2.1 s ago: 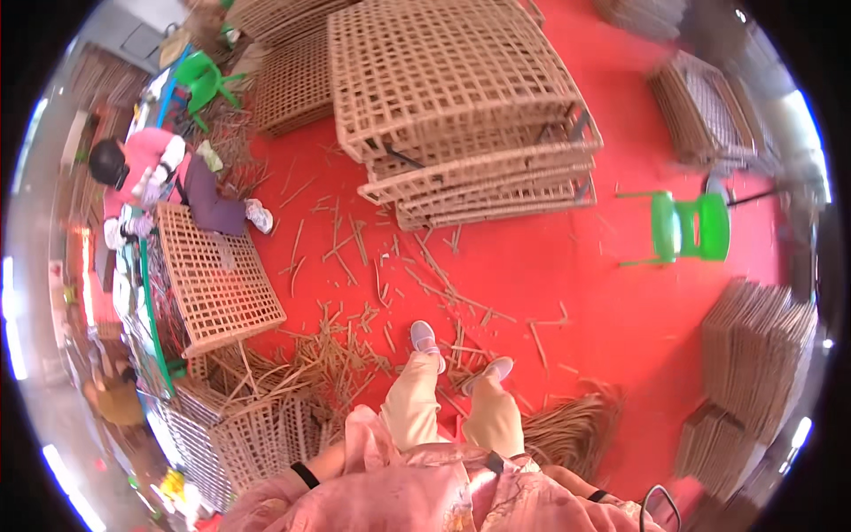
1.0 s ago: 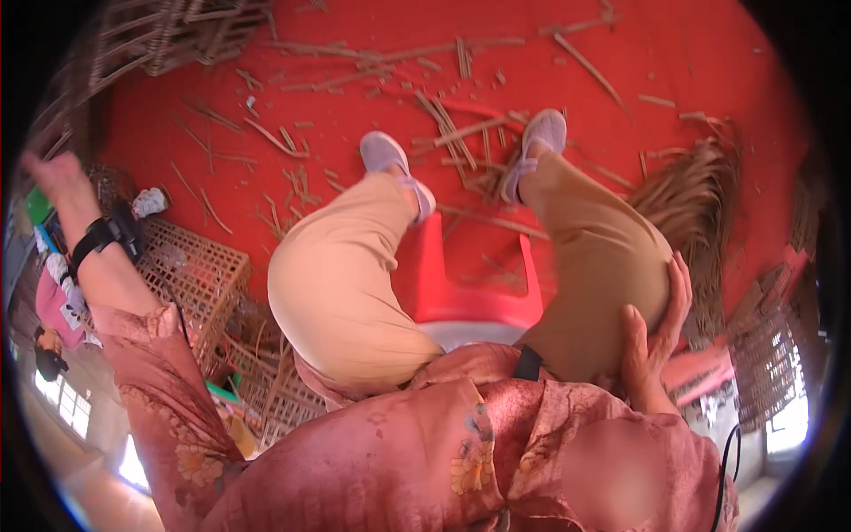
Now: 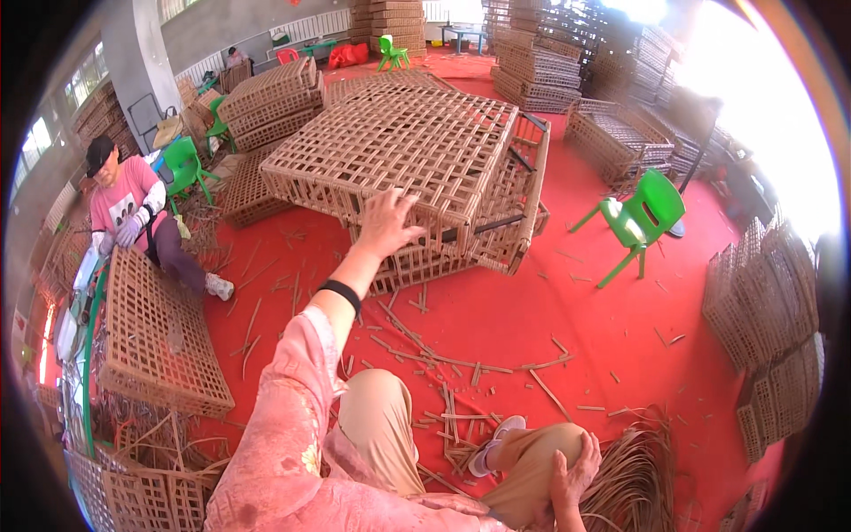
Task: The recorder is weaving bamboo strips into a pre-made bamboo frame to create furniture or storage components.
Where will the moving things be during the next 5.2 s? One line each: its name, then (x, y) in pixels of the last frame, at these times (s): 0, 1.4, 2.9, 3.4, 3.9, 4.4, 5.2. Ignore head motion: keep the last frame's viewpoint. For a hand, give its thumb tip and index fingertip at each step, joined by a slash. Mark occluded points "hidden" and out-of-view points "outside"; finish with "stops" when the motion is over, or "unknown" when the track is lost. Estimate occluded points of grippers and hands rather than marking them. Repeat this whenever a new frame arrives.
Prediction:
woven lattice basket tray: (396, 153) (402, 226) (432, 333) (600, 325) (569, 321) (556, 333) (419, 348)
left hand: (420, 229)/(410, 192) (399, 351)/(399, 347) (498, 286)/(449, 279) (487, 345)/(459, 350) (323, 347)/(379, 320) (342, 380)/(349, 351) (274, 279)/(240, 262)
right hand: (557, 457)/(587, 434) (545, 435)/(573, 412) (601, 450)/(626, 441) (670, 415)/(647, 401) (720, 419)/(710, 398) (594, 356)/(636, 328) (582, 408)/(603, 386)

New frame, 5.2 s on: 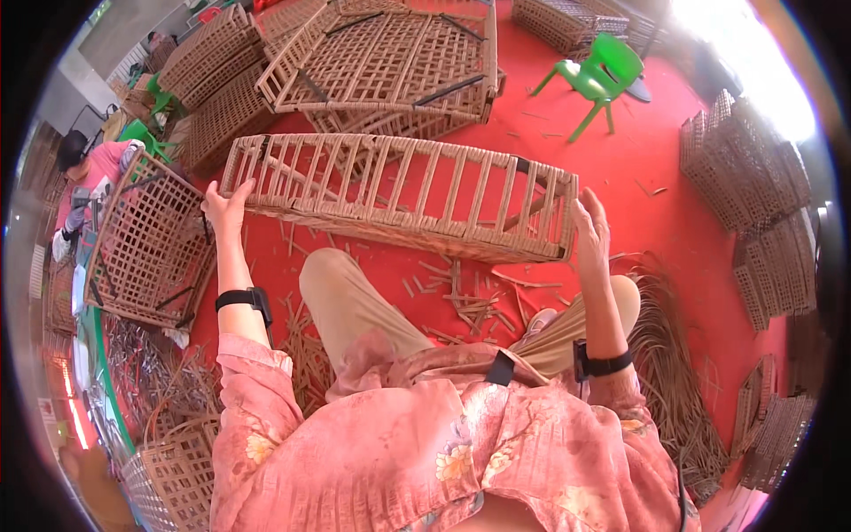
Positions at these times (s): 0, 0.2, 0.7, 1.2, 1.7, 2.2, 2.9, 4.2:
woven lattice basket tray: (399, 193) (385, 201) (409, 202) (458, 189) (484, 168) (480, 159) (483, 195) (483, 195)
bunch of long weaving strips: hidden hidden hidden hidden (615, 372) (604, 365) (777, 266) (485, 238)
left hand: (247, 181)/(211, 184) (222, 193)/(209, 194) (221, 179)/(223, 188) (330, 127)/(297, 103) (484, 129)/(463, 98) (481, 114)/(462, 89) (511, 185)/(496, 152) (439, 231)/(445, 232)
right hand: (570, 203)/(585, 185) (561, 205)/(548, 189) (601, 193)/(561, 188) (697, 260)/(675, 242) (573, 368)/(572, 373) (574, 364)/(573, 370) (793, 286)/(798, 259) (499, 226)/(473, 216)

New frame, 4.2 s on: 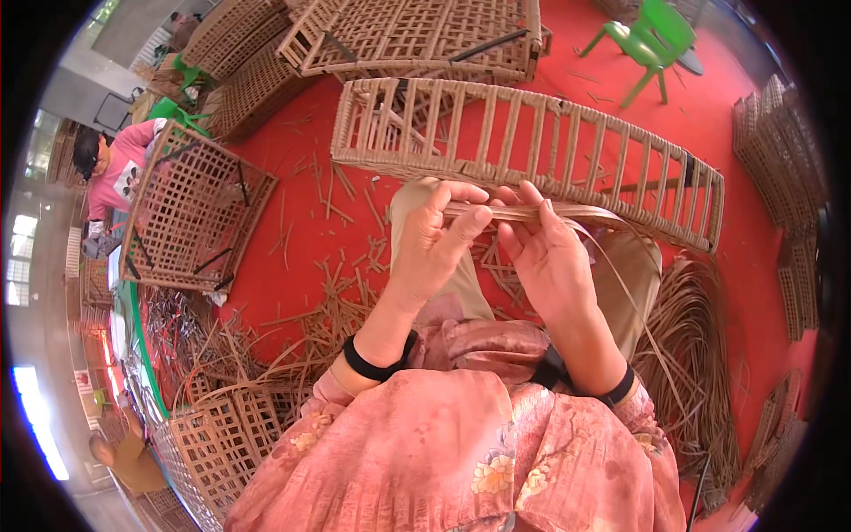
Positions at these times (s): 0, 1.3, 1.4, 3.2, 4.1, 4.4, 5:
bunch of long weaving strips: (532, 213) (488, 250) (486, 248) hidden (670, 301) (672, 299) (677, 297)
left hand: (479, 203)/(488, 203) (470, 201)/(457, 220) (471, 199)/(459, 217) (539, 174)/(533, 161) (652, 271)/(658, 267) (651, 262)/(668, 254) (648, 262)/(665, 245)
right hand: (549, 200)/(521, 185) (503, 277)/(500, 248) (504, 277)/(499, 249) unknown

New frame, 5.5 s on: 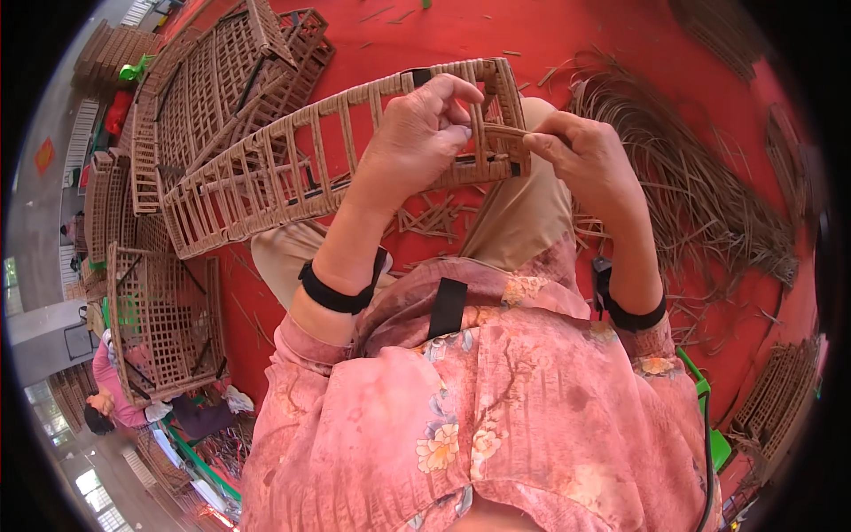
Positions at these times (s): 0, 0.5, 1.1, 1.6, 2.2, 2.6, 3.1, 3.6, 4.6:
bunch of long weaving strips: (508, 133) (521, 132) (486, 132) (464, 133) (434, 136) (416, 136) (398, 141) (386, 144) (360, 148)
left hand: (464, 133)/(478, 101) (434, 140)/(441, 126) (414, 144)/(416, 112) (373, 152)/(373, 138) (322, 165)/(321, 152) (309, 175)/(295, 145) (285, 180)/(285, 165) (270, 184)/(267, 173) (250, 193)/(245, 183)
right hand: (532, 140)/(537, 140) (587, 145)/(586, 140) (560, 140)/(563, 140) (570, 140)/(571, 137) (589, 138)/(589, 137) (568, 121)/(572, 124) (586, 135)/(588, 127) (583, 127)/(581, 119) (590, 127)/(586, 122)

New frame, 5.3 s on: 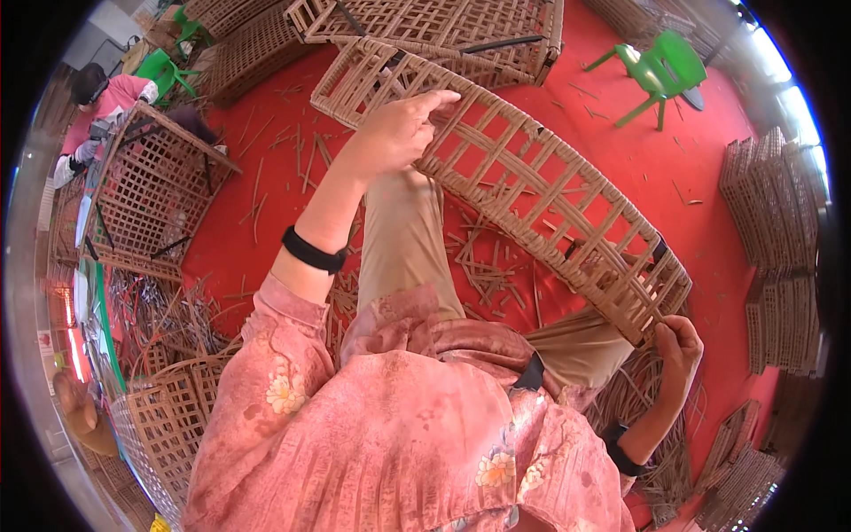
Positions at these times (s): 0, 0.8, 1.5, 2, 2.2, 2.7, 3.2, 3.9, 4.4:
woven lattice basket tray: (516, 176) (532, 170) (569, 195) stops
bunch of long weaving strips: (561, 213) (578, 181) (450, 151) (563, 216) (572, 241) (562, 232) (562, 224) (551, 204) (536, 197)
left hand: (433, 121)/(451, 92) (475, 132)/(484, 119) (230, 127)/(221, 103) (489, 145)/(500, 135) (535, 185)/(542, 177) (504, 188)/(528, 145) (502, 188)/(523, 163) (476, 176)/(488, 164) (455, 166)/(482, 124)
right hand: (661, 326)/(662, 323) (709, 242)/(693, 239) (553, 165)/(556, 135) (603, 307)/(595, 300) (599, 312)/(591, 309) (604, 286)/(594, 289) (608, 268)/(597, 274) (598, 239)/(590, 240) (587, 234)/(582, 237)

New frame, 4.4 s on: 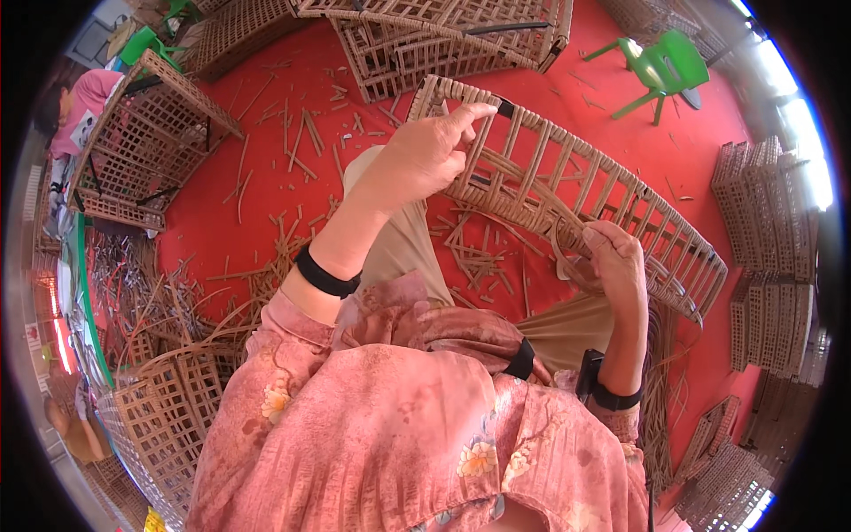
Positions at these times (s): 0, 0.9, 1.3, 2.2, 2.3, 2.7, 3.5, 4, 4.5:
woven lattice basket tray: (569, 186) (569, 186) (569, 186) (569, 186) (569, 186) (569, 186) (562, 187) (561, 184) (551, 181)
bunch of long weaving strips: (539, 189) (490, 158) (448, 141) (441, 124) (441, 126) (427, 123) (413, 115) (443, 129) (432, 130)
left hand: (456, 151)/(487, 109) (414, 133)/(418, 123) (377, 120)/(381, 112) (426, 132)/(418, 108) (424, 131)/(417, 109) (418, 125)/(418, 108) (363, 99)/(364, 99) (265, 90)/(266, 95) (309, 95)/(336, 95)
right hand: (588, 230)/(581, 232) (552, 191)/(558, 191) (523, 147)/(535, 138) (457, 115)/(466, 130) (454, 116)/(465, 128) (436, 119)/(447, 128) (424, 153)/(433, 108) (567, 210)/(573, 191) (551, 207)/(555, 197)

